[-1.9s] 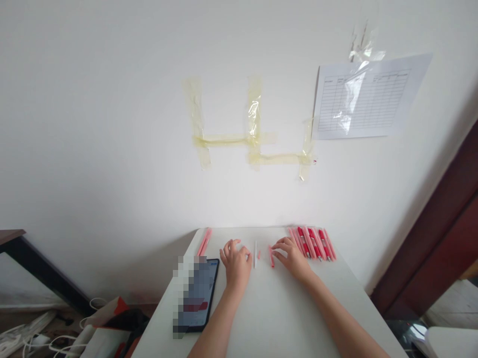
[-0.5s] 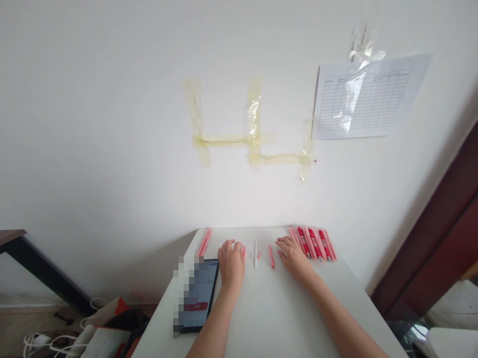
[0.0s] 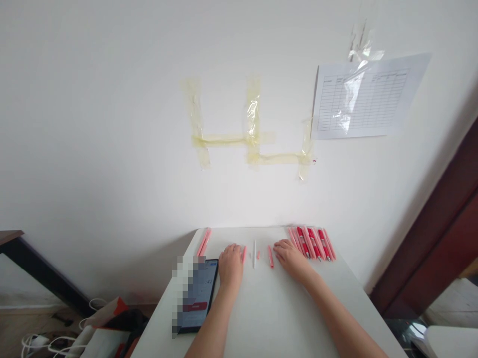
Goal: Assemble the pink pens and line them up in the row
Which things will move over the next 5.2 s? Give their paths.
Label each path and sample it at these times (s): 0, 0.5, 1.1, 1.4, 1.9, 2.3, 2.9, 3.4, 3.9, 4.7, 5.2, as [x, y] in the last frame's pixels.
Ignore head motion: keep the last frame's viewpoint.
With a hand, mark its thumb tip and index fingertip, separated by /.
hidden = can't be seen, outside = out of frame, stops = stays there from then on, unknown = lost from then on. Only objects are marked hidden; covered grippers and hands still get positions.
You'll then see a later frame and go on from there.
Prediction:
white pen refill: [255, 254] [255, 254] [255, 254] [255, 254] [255, 254] [255, 254] [255, 253] [255, 254] [256, 252] [260, 243] [263, 249]
left hand: [239, 253]/[241, 248] [238, 253]/[242, 250] [250, 256]/[253, 253] [249, 255]/[252, 254] [249, 257]/[249, 257] [246, 256]/[249, 253] [251, 259]/[254, 261] [247, 256]/[250, 259] [248, 258]/[250, 260] [246, 256]/[249, 258] [246, 255]/[250, 256]
right hand: [278, 254]/[271, 252] [278, 253]/[271, 252] [277, 249]/[269, 246] [275, 247]/[266, 244] [266, 240]/[257, 242] [261, 244]/[253, 246] [257, 244]/[255, 248] [259, 243]/[257, 247] [261, 240]/[259, 244] [273, 236]/[269, 239] [277, 243]/[272, 245]

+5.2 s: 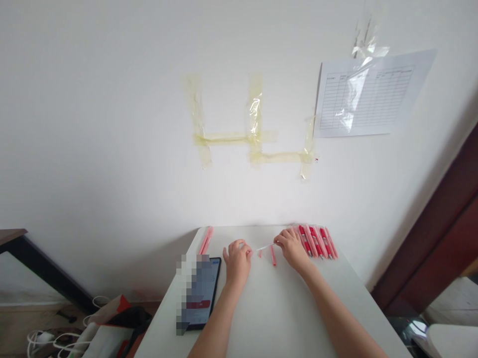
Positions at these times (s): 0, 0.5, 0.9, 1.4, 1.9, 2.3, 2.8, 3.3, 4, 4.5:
pink pen barrel: hidden hidden hidden hidden hidden [246, 249] [247, 248] [251, 245] [255, 247] [257, 249]
white pen refill: [265, 248] [265, 249] [264, 249] [263, 250] [264, 249] [268, 245] [268, 244] [272, 240] [269, 244] [267, 246]

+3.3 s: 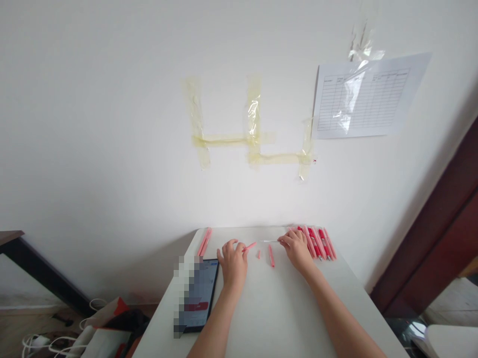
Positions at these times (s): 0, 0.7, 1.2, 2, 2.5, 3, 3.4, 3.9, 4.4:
pink pen barrel: [249, 247] [253, 248] [255, 251] [257, 252] [256, 252] [250, 247] [245, 248] stops
white pen refill: [270, 242] [267, 245] [265, 248] [264, 249] [263, 250] [255, 241] [247, 240] stops
left hand: [244, 252]/[246, 250] [245, 253]/[248, 251] [249, 254]/[252, 252] [252, 255]/[255, 254] [252, 254]/[254, 253] [246, 252]/[247, 252] [242, 252]/[242, 254] stops
right hand: [282, 241]/[277, 242] [280, 243]/[275, 244] [275, 245]/[270, 245] [273, 246]/[266, 248] [272, 246]/[267, 246] [275, 245]/[269, 233] [275, 246]/[269, 241] [271, 248]/[267, 244] [268, 256]/[262, 257]

